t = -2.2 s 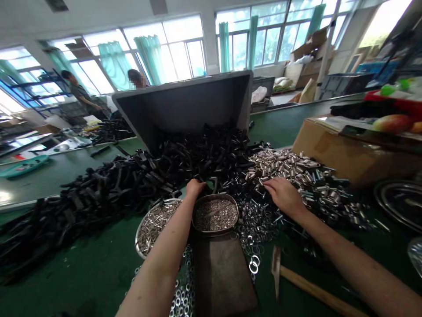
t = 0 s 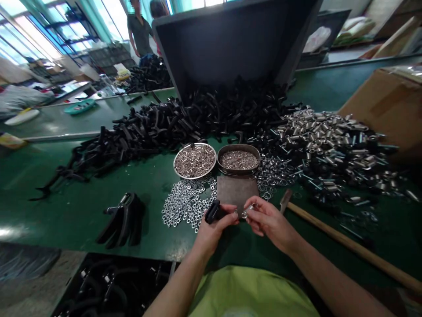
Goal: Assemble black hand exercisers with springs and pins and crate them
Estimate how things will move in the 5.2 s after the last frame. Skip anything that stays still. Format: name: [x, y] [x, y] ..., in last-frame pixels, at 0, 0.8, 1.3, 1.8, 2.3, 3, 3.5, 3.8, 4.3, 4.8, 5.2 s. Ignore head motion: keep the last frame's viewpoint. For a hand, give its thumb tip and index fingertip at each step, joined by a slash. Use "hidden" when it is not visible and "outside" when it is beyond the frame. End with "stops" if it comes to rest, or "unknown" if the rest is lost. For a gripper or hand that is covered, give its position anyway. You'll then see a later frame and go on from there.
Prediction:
black plastic gripper handle: [212, 211] [213, 211] [215, 213] [226, 217] [239, 226] [240, 226] [242, 226] [242, 220] [247, 227] [238, 221] [249, 228]
silver spring with screw: [249, 210] [255, 207] [249, 216] [250, 207] [249, 207] [250, 208] [249, 207] [250, 207] [257, 214] [238, 198] [247, 203]
left hand: [237, 214]/[234, 208] [236, 214]/[234, 209] [240, 216]/[238, 211] [244, 217]/[241, 215] [255, 218]/[248, 217] [256, 220]/[249, 218] [259, 221]/[252, 219] [255, 216]/[249, 216] [265, 233]/[256, 227] [242, 204]/[248, 215] [250, 210]/[253, 225]
right hand: [245, 210]/[245, 210] [254, 207]/[249, 200] [244, 222]/[241, 218] [249, 210]/[245, 205] [253, 208]/[245, 205] [253, 208]/[244, 206] [254, 208]/[245, 204] [254, 207]/[243, 206] [263, 210]/[254, 210] [288, 194]/[284, 195] [251, 211]/[246, 211]

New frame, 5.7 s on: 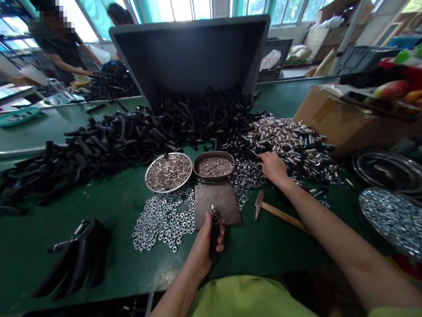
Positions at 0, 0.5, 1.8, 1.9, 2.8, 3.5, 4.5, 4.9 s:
black plastic gripper handle: [214, 236] [204, 237] [201, 231] [199, 231] [199, 216] [213, 214] stops
silver spring with screw: [214, 210] [198, 213] [193, 209] [189, 209] [196, 194] [214, 204] [216, 202] [217, 201]
left hand: [208, 210]/[224, 222] [199, 211]/[204, 222] [199, 213]/[202, 220] [197, 213]/[200, 222] [211, 215]/[192, 205] [221, 225]/[211, 206] [220, 223]/[210, 207] [222, 224]/[213, 201]
right hand: [261, 161]/[258, 158] [263, 165]/[259, 163] [210, 214]/[206, 210] [208, 220]/[205, 211] [209, 202]/[210, 208] [174, 176]/[174, 178] [212, 205]/[211, 207] [220, 168]/[221, 170]

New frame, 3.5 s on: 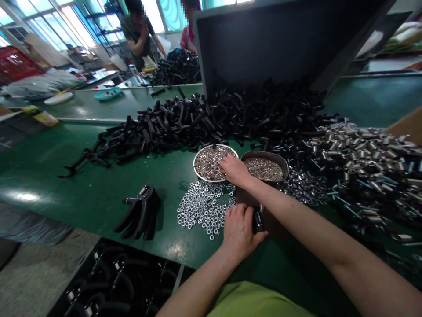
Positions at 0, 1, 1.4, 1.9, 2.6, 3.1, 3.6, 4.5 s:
black plastic gripper handle: [258, 220] [256, 223] [259, 224] [255, 216] [254, 228] [259, 224] stops
wooden-handled hammer: [376, 274] [376, 274] [376, 274] [376, 274] [376, 274] [376, 274] [373, 271] [354, 262]
left hand: [266, 235]/[257, 211] [264, 232]/[255, 211] [267, 234]/[260, 207] [267, 224]/[256, 203] [247, 203]/[254, 212] [267, 235]/[263, 209] [263, 235]/[256, 213] [264, 235]/[256, 214]
right hand: [222, 169]/[221, 171] [259, 210]/[256, 212] [272, 173]/[271, 175] [269, 172]/[268, 172] [264, 213]/[268, 218] [267, 214]/[260, 212] [341, 247]/[342, 245] [316, 236]/[306, 219]

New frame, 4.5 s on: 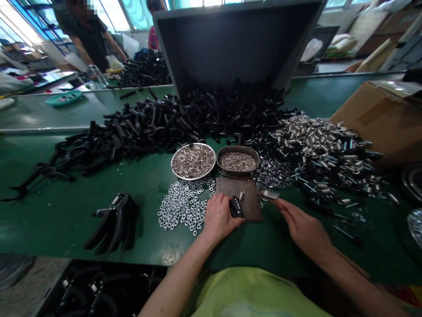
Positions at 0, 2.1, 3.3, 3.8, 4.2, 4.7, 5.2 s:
black plastic gripper handle: [235, 210] [250, 215] [260, 228] [250, 239] [241, 242] [247, 243] [248, 247]
silver spring with screw: [241, 196] [247, 196] [257, 197] [243, 203] [240, 209] [245, 208] [246, 209]
black hooked gripper handle: hidden [150, 145] [226, 200] [229, 212] [226, 217] [223, 221] [229, 222]
wooden-handled hammer: [307, 225] [328, 236] stops
left hand: [241, 220]/[233, 202] [166, 147]/[163, 148] [243, 208]/[235, 201] [255, 224]/[238, 205] [250, 233]/[229, 190] [249, 233]/[226, 201] [250, 233]/[233, 200]
right hand: [281, 212]/[274, 199] [254, 204]/[245, 205] [265, 204]/[256, 204] [255, 214]/[247, 214] [247, 213]/[242, 225] [241, 213]/[248, 221] [242, 216]/[248, 223]

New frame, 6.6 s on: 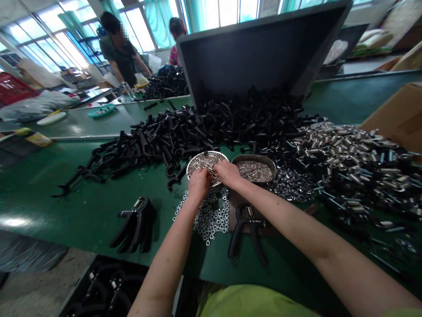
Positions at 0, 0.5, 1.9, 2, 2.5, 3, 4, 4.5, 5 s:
black plastic gripper handle: [256, 242] [256, 242] [256, 242] [256, 242] [255, 243] [256, 243] [236, 226] stops
black hooked gripper handle: [237, 231] [237, 231] [243, 213] [242, 210] [236, 222] [236, 222] [258, 233] stops
small black adjustment knob: [265, 224] [265, 224] [266, 225] [266, 224] [264, 224] [265, 224] [235, 208] stops
wooden-handled hammer: hidden hidden [340, 253] [320, 245] [317, 276] [316, 264] [343, 255] [343, 255] hidden
left hand: [210, 177]/[210, 176] [211, 173]/[212, 174] [246, 220]/[246, 221] [248, 221]/[248, 221] [240, 228]/[237, 226] [240, 229]/[241, 219] [252, 228]/[250, 215] [259, 176]/[260, 175] [259, 172]/[258, 172]
right hand: [216, 172]/[215, 173] [239, 183]/[236, 185] [312, 228]/[308, 223] [295, 220]/[285, 210] [302, 236]/[292, 232] [286, 239]/[276, 223] [261, 172]/[261, 175] [273, 171]/[269, 170] [260, 201]/[259, 202]

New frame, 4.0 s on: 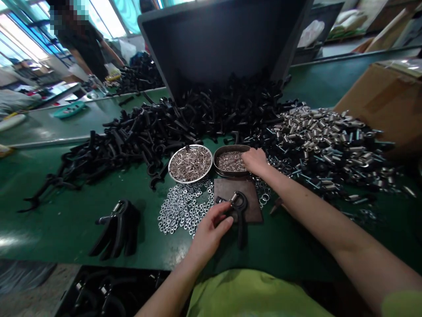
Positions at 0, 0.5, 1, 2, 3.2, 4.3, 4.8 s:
black plastic gripper handle: [221, 217] [222, 218] [222, 218] [224, 215] [226, 214] [225, 216] [116, 216]
silver spring with screw: [234, 198] [235, 197] [235, 197] [233, 197] [234, 195] [232, 198] [129, 188]
black hooked gripper handle: [241, 220] [241, 221] [241, 221] [242, 221] [243, 219] [243, 223] [140, 207]
small black adjustment knob: [218, 200] [220, 201] [220, 201] hidden hidden [216, 205] [108, 203]
wooden-handled hammer: [313, 233] [313, 233] hidden hidden [287, 215] [283, 234] hidden
left hand: [232, 218]/[231, 205] [241, 166]/[243, 164] [240, 161]/[240, 162] [232, 205]/[230, 206] [237, 206]/[233, 205] [228, 218]/[226, 216] [130, 209]/[129, 208]
right hand: [243, 162]/[244, 164] [253, 159]/[249, 158] [241, 190]/[241, 191] [236, 192]/[236, 192] [269, 203]/[257, 189] [269, 227]/[256, 210] unknown

